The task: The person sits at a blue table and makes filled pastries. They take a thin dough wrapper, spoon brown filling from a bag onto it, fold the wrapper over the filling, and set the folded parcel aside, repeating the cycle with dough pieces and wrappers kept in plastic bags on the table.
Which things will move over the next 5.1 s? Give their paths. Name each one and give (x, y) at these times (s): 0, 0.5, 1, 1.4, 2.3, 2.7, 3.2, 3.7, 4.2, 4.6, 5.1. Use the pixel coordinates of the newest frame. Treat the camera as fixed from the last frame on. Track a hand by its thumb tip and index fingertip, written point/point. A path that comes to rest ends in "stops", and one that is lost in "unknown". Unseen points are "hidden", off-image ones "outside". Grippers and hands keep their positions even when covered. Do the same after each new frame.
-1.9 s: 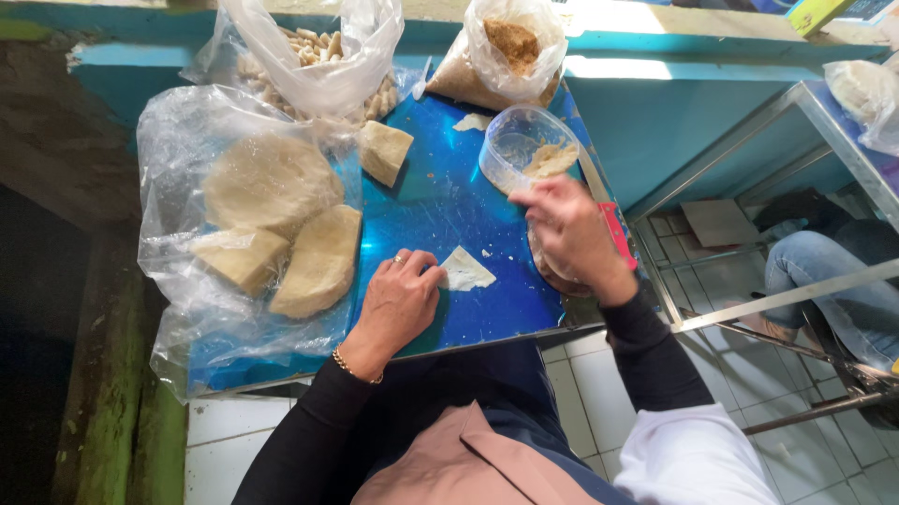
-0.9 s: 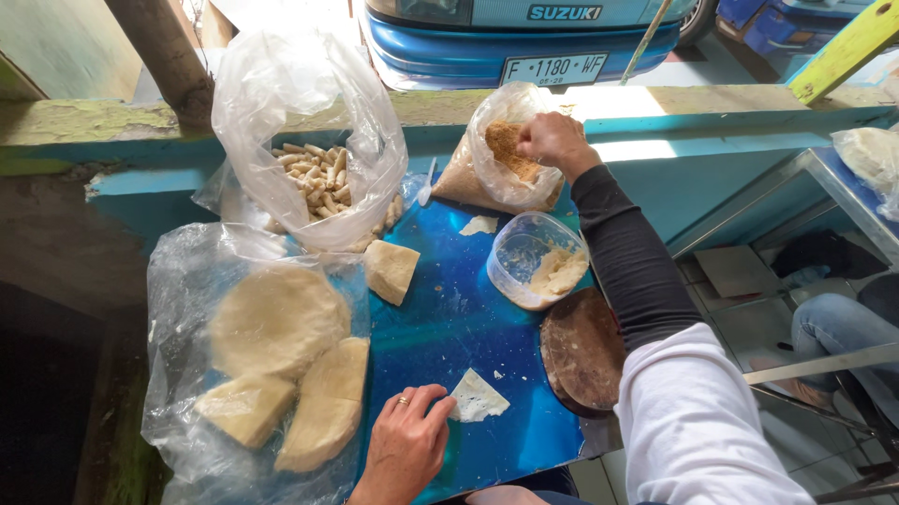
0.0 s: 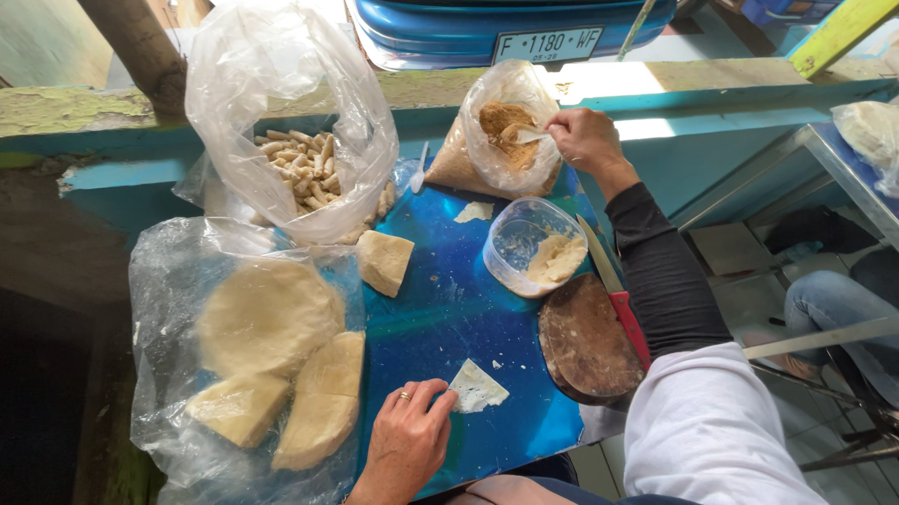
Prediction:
small white plastic spoon: (528, 135) (524, 209) (499, 382) (497, 376) (519, 325) (524, 148) hidden hidden hidden hidden hidden
thin triangular dough wrapper: (476, 389) (476, 389) (476, 389) (476, 389) (476, 389) (476, 389) (472, 389) (468, 387) (464, 384) (469, 387) (465, 374)
left hand: (441, 419)/(450, 396) (438, 409)/(447, 385) (460, 422)/(479, 398) (460, 415)/(482, 390) (459, 415)/(467, 391) (444, 399)/(442, 395) (443, 394)/(437, 395) (453, 390)/(443, 388) (448, 385)/(439, 385) (459, 409)/(457, 394) (455, 386)/(454, 383)
right hand: (553, 126)/(548, 131) (562, 205)/(553, 206) (521, 371)/(519, 370) (520, 361)/(517, 359) (553, 314)/(545, 312) (534, 125)/(524, 122) (501, 387)/(508, 377) (488, 382)/(494, 372) (482, 386)/(488, 366) (481, 403)/(479, 385) (469, 394)/(472, 387)

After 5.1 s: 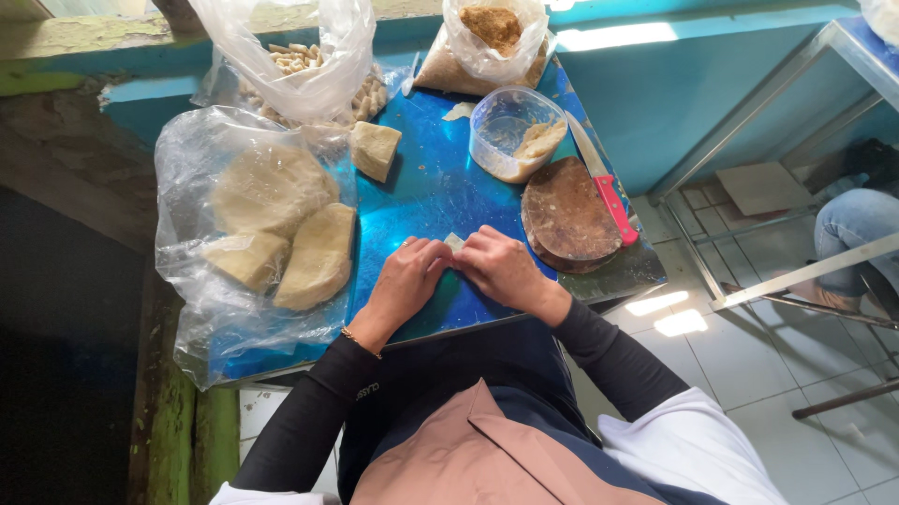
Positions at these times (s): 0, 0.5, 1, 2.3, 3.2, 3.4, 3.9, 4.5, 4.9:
thin triangular dough wrapper: (454, 247) (457, 251) (454, 252) (454, 243) (455, 237) (457, 236) (449, 222) hidden hidden
left hand: (446, 260)/(444, 257) (448, 254)/(444, 248) (452, 266)/(449, 258) (449, 251)/(446, 247) (450, 244)/(447, 233) (452, 236)/(451, 235) (443, 215)/(443, 220) (439, 228)/(432, 232) (442, 233)/(434, 237)
right hand: (459, 268)/(462, 261) (462, 256)/(460, 250) (456, 256)/(460, 249) (457, 245)/(460, 242) (464, 242)/(464, 238) (470, 243)/(461, 234) (456, 230)/(452, 216) (360, 77)/(362, 72) (389, 149)/(394, 143)

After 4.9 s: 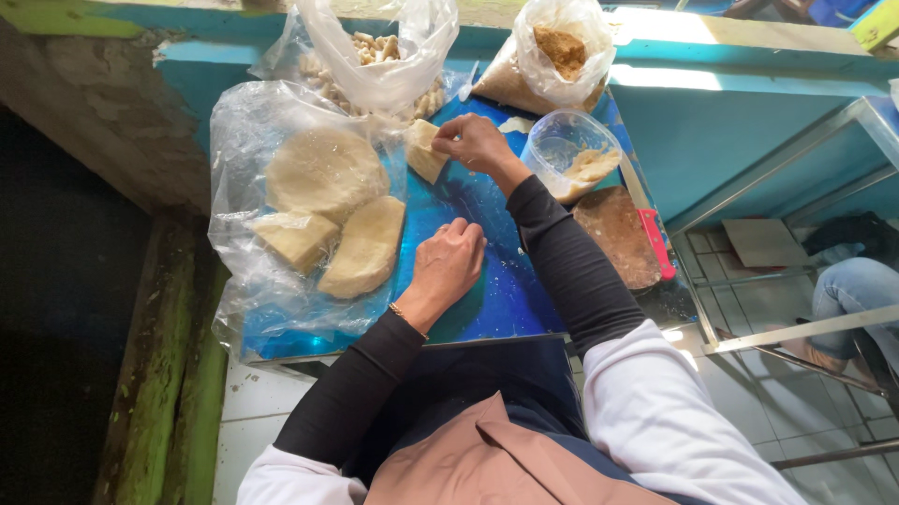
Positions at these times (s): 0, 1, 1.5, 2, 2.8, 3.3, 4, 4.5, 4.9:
thin triangular dough wrapper: hidden (492, 110) (471, 190) (479, 187) (469, 184) (508, 177) (487, 232) stops
thin triangular dough wrapper: hidden (494, 110) (472, 190) (477, 184) (465, 182) (465, 185) (484, 189) (472, 195) (475, 199)
left hand: (483, 240)/(473, 243) (444, 173)/(447, 158) (455, 174)/(464, 176) (463, 178)/(471, 168) (464, 190)/(466, 174) (449, 184)/(453, 170) (466, 189)/(469, 177) stops
right hand: (435, 148)/(439, 143) (486, 112)/(482, 106) (478, 208)/(480, 195) (480, 191)/(482, 186) (472, 202)/(481, 193) (527, 166)/(525, 163) (517, 199)/(508, 196) (505, 235)/(514, 229) (510, 240)/(512, 232)

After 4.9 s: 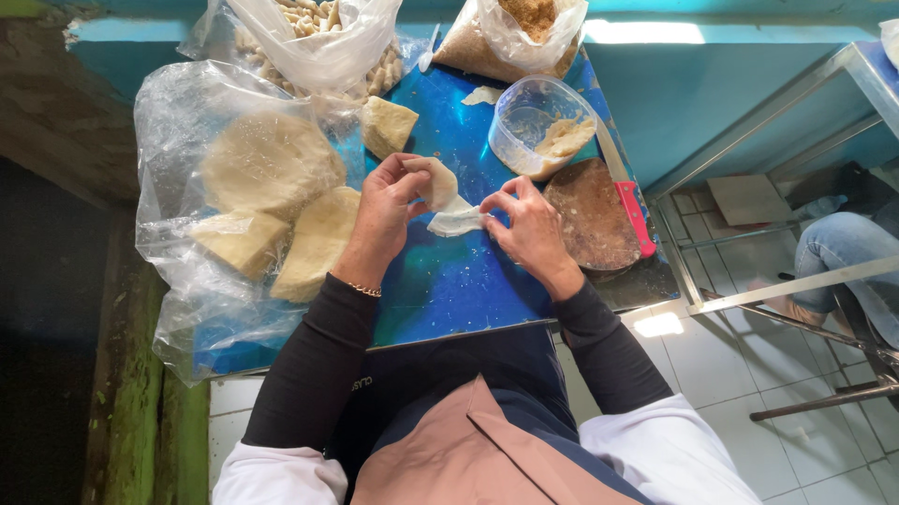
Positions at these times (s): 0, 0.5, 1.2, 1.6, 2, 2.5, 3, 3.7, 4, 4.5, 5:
thin triangular dough wrapper: (437, 182) (436, 180) (451, 191) (466, 267) stops
left hand: (422, 173)/(425, 162) (419, 170)/(423, 158) (434, 186)/(436, 176) (447, 253)/(445, 237) (461, 272)/(463, 261) (454, 295)/(455, 282) (449, 289)/(454, 274) (443, 284)/(448, 271) (445, 283)/(447, 271) (444, 262)/(440, 256) (427, 220)/(439, 210)
right hand: (480, 223)/(481, 214) (459, 196)/(460, 188) (483, 186)/(471, 187) (484, 256)/(485, 250) (484, 258)/(494, 256) (543, 168)/(543, 154) (548, 162)/(552, 156) (495, 263)/(459, 246) (502, 248)/(468, 233) (490, 190)/(458, 177) (485, 196)/(450, 176)

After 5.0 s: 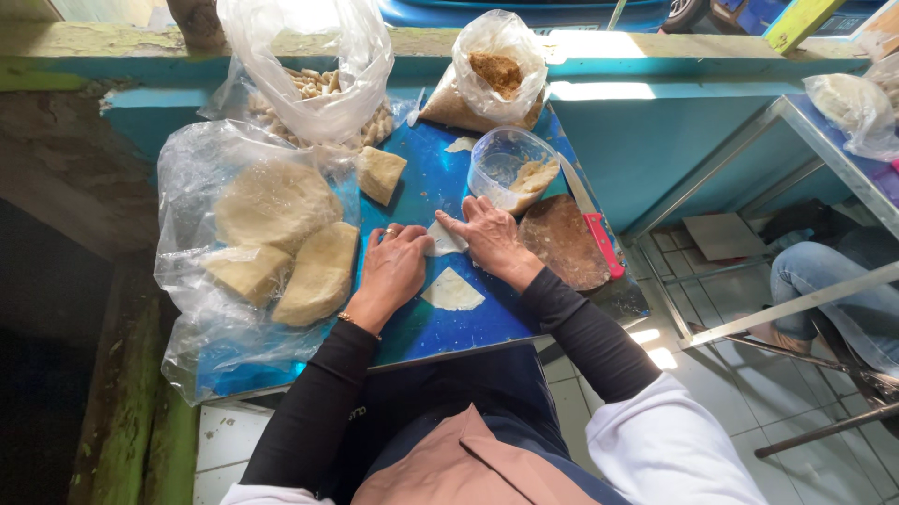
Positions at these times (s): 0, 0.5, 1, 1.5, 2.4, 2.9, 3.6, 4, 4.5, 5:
small white plastic spoon: hidden hidden hidden (498, 106) (523, 84) (518, 85) (472, 285) (473, 276) (468, 277) (484, 267)
left hand: (417, 254)/(428, 245) (418, 259)/(428, 242) (418, 260)/(425, 240) (418, 275)/(424, 257) (428, 269)/(429, 252) (425, 264)/(429, 246) (437, 303)/(449, 278) (443, 306)/(459, 283) (448, 308)/(465, 284) (438, 304)/(445, 283)
right hand: (471, 233)/(438, 215) (486, 191)/(467, 183) (501, 79)/(504, 76) (502, 107)/(513, 98) (536, 72)/(542, 79) (537, 78)/(539, 86) (491, 274)/(492, 272) (485, 271)/(488, 268) (484, 272)/(486, 268) (508, 252)/(508, 252)

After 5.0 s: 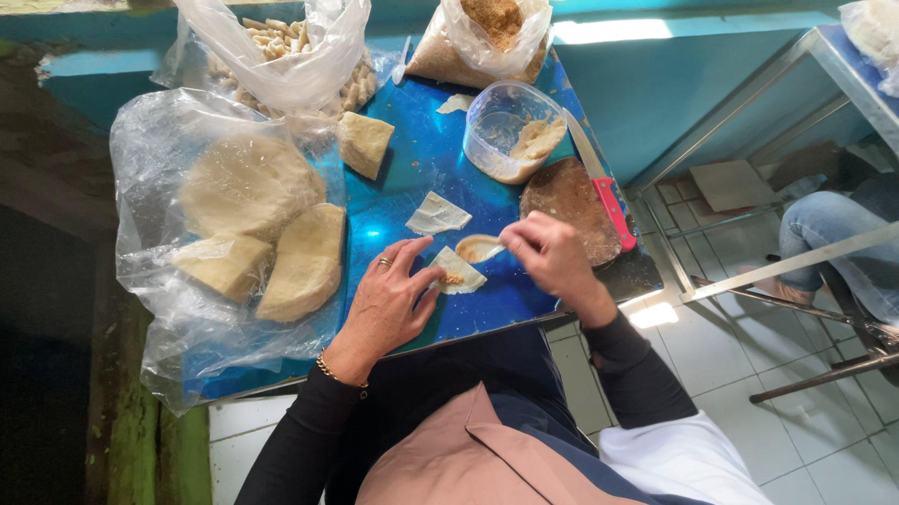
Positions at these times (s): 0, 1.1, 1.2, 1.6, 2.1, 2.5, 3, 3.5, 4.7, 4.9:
left hand: (433, 292)/(440, 270) (425, 280)/(417, 279) (425, 279)/(417, 278) (429, 280)/(424, 276) (437, 286)/(432, 270) (439, 291)/(435, 275) (438, 284)/(433, 277) (434, 275)/(432, 273) (435, 268)/(426, 273) (441, 280)/(435, 273)
right hand: (507, 232)/(507, 232) (473, 277)/(483, 269) (472, 277)/(481, 272) (471, 278)/(479, 273) (461, 282)/(468, 263) (455, 293)/(453, 265) (454, 284)/(447, 270) (447, 271)/(450, 260) (446, 281)/(452, 272) (448, 273)/(451, 266)

